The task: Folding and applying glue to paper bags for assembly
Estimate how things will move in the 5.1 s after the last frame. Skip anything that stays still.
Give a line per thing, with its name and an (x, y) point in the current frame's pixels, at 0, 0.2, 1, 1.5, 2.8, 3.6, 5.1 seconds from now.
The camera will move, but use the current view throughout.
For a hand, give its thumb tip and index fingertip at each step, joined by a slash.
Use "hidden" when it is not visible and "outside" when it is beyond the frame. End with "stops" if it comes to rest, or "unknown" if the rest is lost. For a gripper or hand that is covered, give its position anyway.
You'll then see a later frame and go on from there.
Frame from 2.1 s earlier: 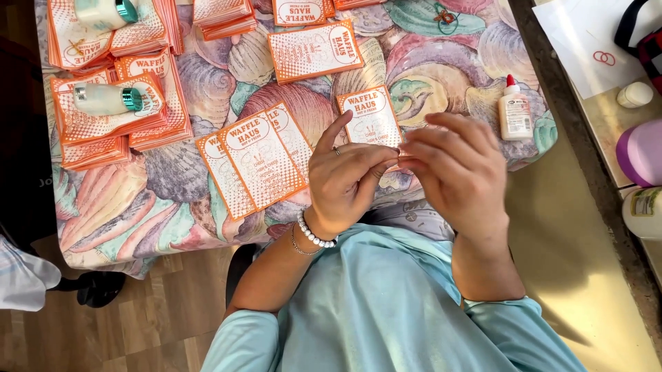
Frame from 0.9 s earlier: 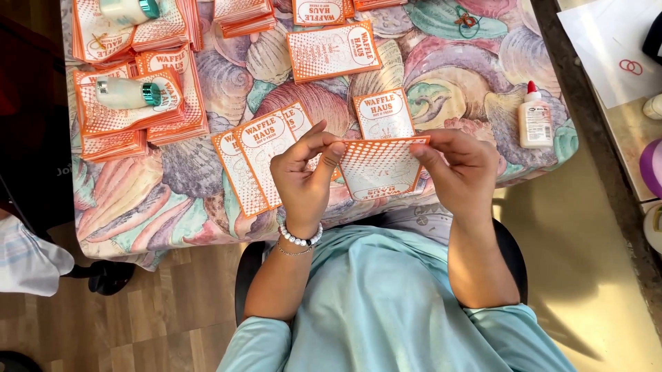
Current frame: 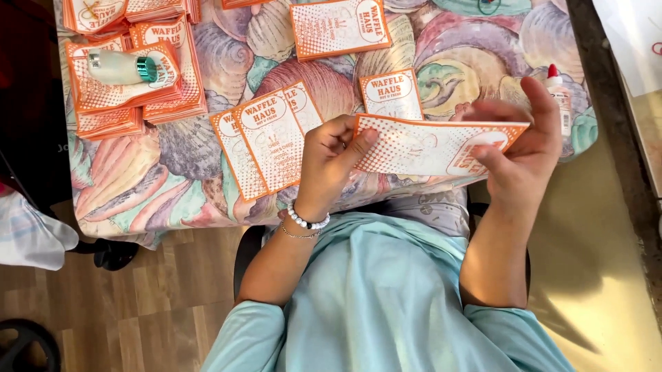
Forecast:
orange and white Waffle Haus paper bag: (434, 147) (431, 150) (442, 157) (437, 162) (421, 166) (423, 162) (432, 161)
left hand: (374, 134)/(376, 129) (382, 140)/(382, 124) (403, 147)/(400, 130) (397, 143)/(394, 138) (377, 138)/(381, 140) (373, 136)/(379, 133) (404, 142)/(402, 138)
right hand: (478, 148)/(530, 81) (477, 135)/(529, 90) (487, 134)/(539, 97) (489, 143)/(545, 97) (483, 134)/(490, 132) (473, 134)/(513, 97) (451, 150)/(492, 100)

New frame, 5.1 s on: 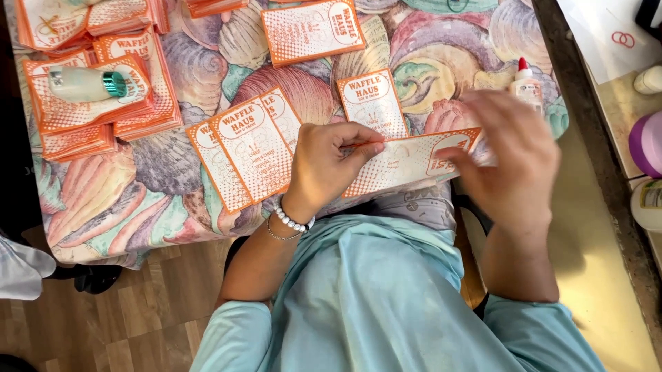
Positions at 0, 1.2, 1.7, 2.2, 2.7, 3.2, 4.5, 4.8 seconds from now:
orange and white Waffle Haus paper bag: (412, 162) (411, 176) (547, 185) (451, 96) (446, 94) (448, 96) (450, 84) (450, 84)
left hand: (383, 145)/(381, 141) (361, 148)/(355, 149) (412, 193)/(414, 196) (383, 170)/(388, 173) (420, 138)/(428, 124) (441, 120)/(432, 83) (446, 135)/(432, 71) (452, 126)/(448, 79)
right hand: (429, 151)/(465, 100) (495, 158)/(499, 137) (556, 157)/(527, 164) (480, 65)/(502, 50) (449, 114)/(449, 102) (479, 99)/(482, 82) (457, 67)/(466, 41) (529, 82)/(546, 58)

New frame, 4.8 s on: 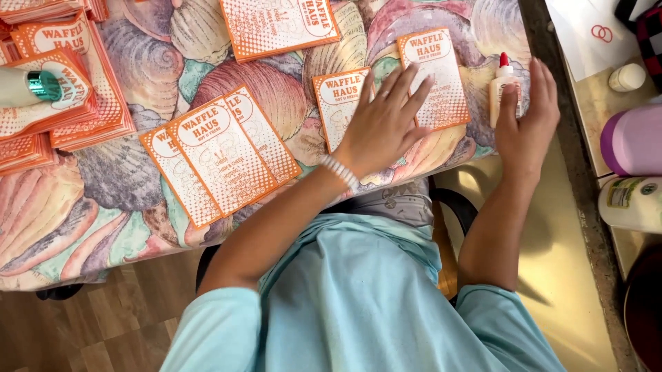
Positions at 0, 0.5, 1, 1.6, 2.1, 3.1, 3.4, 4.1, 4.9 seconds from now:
orange and white Waffle Haus paper bag: (343, 112) (343, 112) (365, 115) (335, 117) (347, 121) (352, 115) stops
white glue bottle with red cap: (505, 96) (525, 95) (506, 119) (391, 136) (413, 106) (387, 184) (393, 186) (388, 167) (403, 159)
left hand: (435, 130)/(431, 78) (354, 169)/(359, 169) (360, 156)/(356, 151) (325, 175)/(290, 135) (330, 201)/(322, 170) (331, 226)/(332, 183) (332, 225)/(334, 185) (334, 230)/(340, 189) (334, 231)/(339, 190)
right hand: (515, 83)/(533, 58) (522, 102)/(532, 95) (540, 127)/(514, 110) (403, 102)/(371, 112) (434, 72)/(401, 85) (365, 203)/(388, 179) (370, 205)/(392, 183) (371, 180)/(384, 158) (386, 166)/(404, 143)

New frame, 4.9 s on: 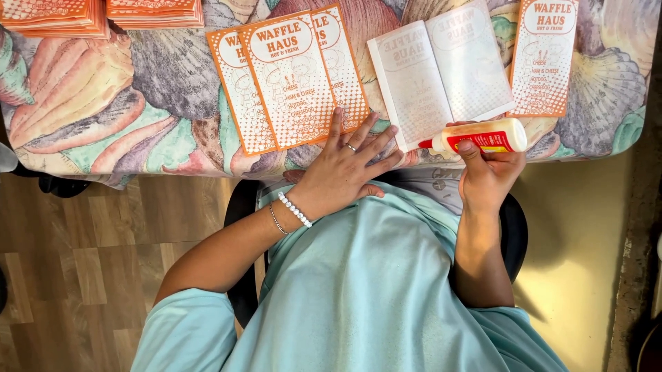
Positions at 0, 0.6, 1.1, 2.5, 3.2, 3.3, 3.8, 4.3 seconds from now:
white glue bottle with red cap: (479, 138) (499, 128) (537, 115) (587, 122) (441, 116) (438, 109) (413, 72) (363, 27)
right hand: (458, 142)/(485, 122) (484, 127)/(517, 126) (522, 111)/(546, 104) (569, 120)/(603, 109) (430, 127)/(457, 104) (428, 121)/(455, 98) (416, 85)/(444, 63) (397, 36)/(421, 25)

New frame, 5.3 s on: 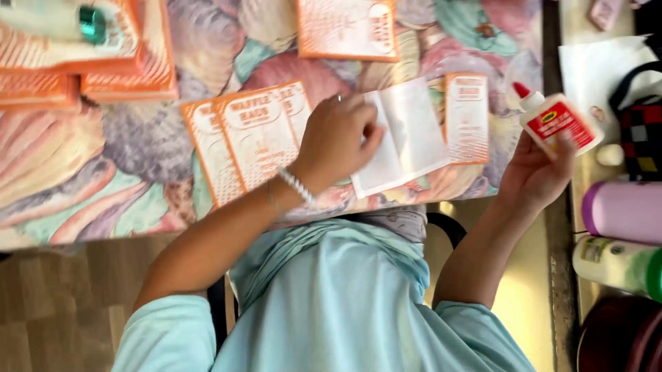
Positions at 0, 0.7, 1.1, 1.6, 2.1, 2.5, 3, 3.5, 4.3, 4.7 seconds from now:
orange and white Waffle Haus paper bag: (395, 138) (399, 143) (433, 175) (389, 244) (390, 220) (431, 192) (421, 191) (428, 184) (419, 184) (418, 189)
white glue bottle with red cap: (559, 124) (531, 140) (535, 147) stops
left hand: (378, 128)/(365, 134) (382, 118)/(412, 83) (398, 159)/(441, 141) (397, 210)/(438, 212) (418, 296)/(436, 211) (422, 194)/(417, 190) (423, 204)/(415, 170) (429, 177)/(427, 169) (412, 172)/(409, 167) (432, 189)/(426, 166)
right hand: (563, 133)/(568, 115) (519, 143)/(539, 146) (543, 149)/(573, 151) (418, 206)/(412, 201) (431, 218)/(433, 211) (493, 234)/(573, 187) (458, 185)/(526, 145) (472, 185)/(541, 146) (466, 177)/(538, 137) (466, 179)/(538, 138)

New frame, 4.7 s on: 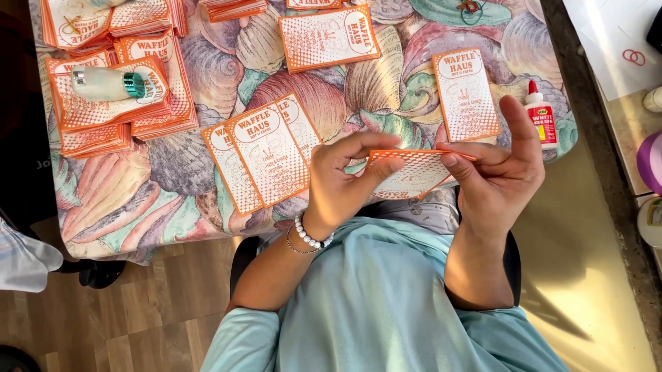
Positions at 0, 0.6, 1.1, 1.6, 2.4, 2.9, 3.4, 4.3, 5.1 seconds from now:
orange and white Waffle Haus paper bag: (412, 173) (405, 169) (393, 157) (422, 175) (424, 169) (425, 168) (391, 164) (401, 159) (415, 161)
left hand: (401, 161)/(396, 141) (389, 155)/(394, 151) (335, 129)/(345, 127) (390, 147)/(385, 138) (377, 146)/(373, 143) (377, 144)/(376, 141) (386, 143)/(390, 143) (336, 137)/(334, 137) (361, 138)/(362, 137)
right hand: (445, 152)/(509, 101) (426, 147)/(428, 150) (422, 199)/(446, 128) (460, 172)/(508, 111) (481, 151)/(531, 112) (483, 147)/(538, 103) (398, 141)/(399, 142) (448, 140)/(508, 92) (488, 139)/(485, 138)

